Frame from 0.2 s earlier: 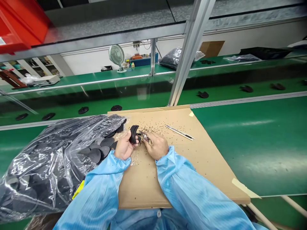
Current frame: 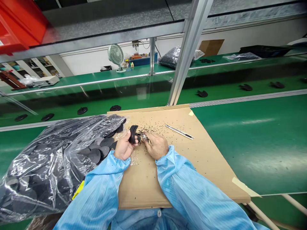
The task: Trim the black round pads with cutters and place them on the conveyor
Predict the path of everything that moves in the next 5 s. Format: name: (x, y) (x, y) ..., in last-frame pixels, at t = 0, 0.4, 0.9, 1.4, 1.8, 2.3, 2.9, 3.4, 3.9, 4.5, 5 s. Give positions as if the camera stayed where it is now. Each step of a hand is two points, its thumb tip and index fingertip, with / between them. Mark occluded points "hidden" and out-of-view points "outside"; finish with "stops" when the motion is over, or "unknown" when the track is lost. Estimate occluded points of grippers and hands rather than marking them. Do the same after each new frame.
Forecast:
metal cutters: (145, 138) (144, 138) (151, 136) (148, 138) (141, 142) (139, 146) (140, 147) (138, 140) (135, 143) (142, 143) (152, 133)
black pad with stem: (134, 134) (134, 134) (130, 132) (131, 134) (131, 140) (133, 142) (136, 143) (124, 132) (123, 128) (126, 130) (130, 131)
flat black oval disc: hidden hidden hidden hidden hidden hidden hidden (131, 146) (131, 146) (143, 150) (143, 143)
left hand: (131, 130)/(132, 133) (132, 130)/(132, 133) (131, 130)/(129, 131) (131, 130)/(130, 128) (134, 132)/(134, 129) (136, 134)/(137, 132) (137, 135)/(138, 133) (123, 128)/(119, 127) (126, 129)/(121, 129) (130, 129)/(128, 128) (134, 133)/(133, 128)
right hand: (145, 139)/(143, 136) (146, 140)/(143, 137) (144, 138)/(144, 136) (144, 139)/(142, 136) (141, 145)/(138, 142) (140, 149)/(138, 146) (143, 150)/(140, 148) (139, 141)/(136, 136) (137, 143)/(133, 142) (142, 145)/(137, 142) (145, 137)/(145, 134)

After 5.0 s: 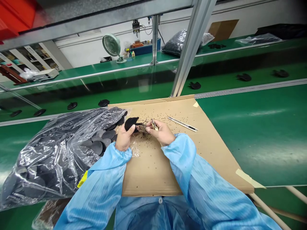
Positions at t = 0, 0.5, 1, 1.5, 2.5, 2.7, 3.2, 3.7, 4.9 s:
metal cutters: (154, 125) (156, 131) (154, 126) (153, 127) (148, 132) (148, 130) (159, 124) (159, 124) hidden
black pad with stem: (131, 123) (133, 126) (135, 127) (136, 129) (139, 128) (138, 127) (130, 99) (127, 98) (127, 98)
flat black oval disc: (144, 134) (144, 126) (140, 128) (140, 130) (139, 128) (139, 127) (130, 98) (127, 98) (127, 98)
left hand: (136, 125)/(134, 121) (140, 128)/(137, 121) (139, 127)/(138, 122) (140, 129)/(141, 125) (139, 126)/(140, 128) (139, 126)/(140, 128) (133, 102)/(131, 96) (148, 116)/(144, 112) (148, 129)/(152, 125)
right hand: (146, 129)/(147, 126) (149, 122)/(150, 126) (146, 127)/(147, 127) (141, 131)/(144, 127) (144, 131)/(141, 130) (144, 130)/(141, 129) (154, 121)/(153, 123) (150, 124)/(156, 121) unknown

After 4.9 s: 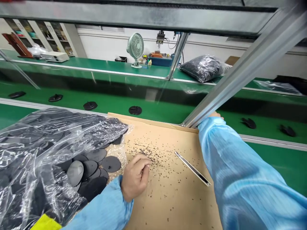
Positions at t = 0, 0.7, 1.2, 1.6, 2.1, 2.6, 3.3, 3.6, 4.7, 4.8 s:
metal cutters: hidden (174, 176) (162, 170) (156, 166) (155, 166) (154, 166) (150, 167) (145, 173) (144, 177) (143, 176)
black pad with stem: hidden (146, 172) (137, 159) (138, 161) (138, 163) (137, 161) (137, 164) (134, 171) (138, 178) (137, 178)
left hand: (147, 166)/(154, 163) (137, 153)/(148, 168) (138, 157)/(136, 152) (137, 157)/(135, 155) (139, 160)/(135, 156) (138, 158)/(135, 152) (138, 155)/(137, 152) (140, 159)/(140, 153) (143, 164)/(143, 158) (143, 163)/(143, 158)

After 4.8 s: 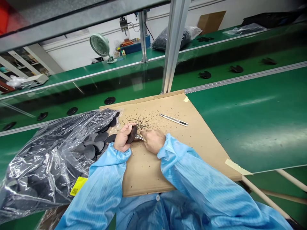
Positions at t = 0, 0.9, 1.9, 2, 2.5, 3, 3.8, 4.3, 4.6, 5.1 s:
metal cutters: (140, 137) (147, 127) (119, 140) (121, 141) (119, 140) (144, 125) (147, 125) (142, 128) (142, 129) (141, 131)
black pad with stem: (131, 134) (123, 126) (96, 122) (97, 122) (96, 122) (129, 124) (132, 127) (130, 124) (132, 127) (133, 128)
left hand: (133, 125)/(134, 124) (123, 124)/(124, 117) (95, 120)/(95, 123) (96, 120)/(96, 123) (95, 120)/(95, 123) (128, 123)/(128, 119) (136, 129)/(135, 122) (131, 125)/(131, 122) (132, 127)/(133, 124) (133, 129)/(135, 122)
right hand: (145, 140)/(142, 138) (143, 129)/(143, 124) (120, 145)/(118, 139) (121, 145)/(118, 140) (121, 142)/(119, 139) (137, 126)/(138, 121) (137, 125)/(139, 122) (135, 129)/(134, 122) (136, 129)/(134, 126) (136, 130)/(134, 130)

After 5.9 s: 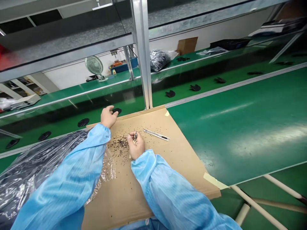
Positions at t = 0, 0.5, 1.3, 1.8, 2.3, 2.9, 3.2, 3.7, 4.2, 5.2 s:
metal cutters: (135, 138) (135, 137) (133, 138) (147, 129) (166, 94) (168, 95) (163, 96) (173, 91) (133, 147) (125, 145)
black pad with stem: (116, 112) (105, 115) stops
black pad with stem: (170, 94) (170, 94) (170, 94) (170, 94) (170, 94) (170, 94) (154, 97) (156, 93) (74, 160) (93, 147)
flat black oval disc: hidden (82, 165) (100, 156) (113, 143) (117, 143) (117, 145) (117, 146) (114, 144) (113, 148) (103, 147)
left hand: (118, 113)/(114, 108) (87, 170)/(88, 160) (101, 159)/(100, 158) (114, 144)/(113, 143) (118, 145)/(114, 142) (119, 145)/(115, 143) (118, 146)/(114, 145) (116, 143)/(116, 142) (110, 142)/(116, 143) (109, 144)/(108, 143)
right hand: (129, 136)/(130, 135) (128, 135)/(130, 135) (124, 138)/(130, 134) (138, 123)/(145, 122) (163, 100)/(166, 96) (168, 99)/(169, 96) (162, 100)/(164, 97) (170, 95)/(172, 93) (131, 145)/(126, 144) (122, 149)/(121, 140)

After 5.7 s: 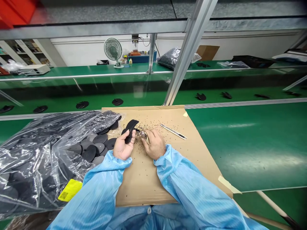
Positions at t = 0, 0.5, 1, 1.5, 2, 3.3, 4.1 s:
metal cutters: (144, 135) (144, 134) (145, 134) (146, 134) (147, 135) (139, 141) (138, 142)
black pad with stem: (130, 130) (132, 131) (132, 132) (132, 132) (132, 131) (128, 138) (128, 138)
right hand: (143, 138)/(143, 131) (144, 136)/(144, 131) (145, 136)/(145, 131) (146, 136)/(145, 131) (147, 136)/(144, 132) (140, 144)/(137, 138) (141, 145)/(137, 138)

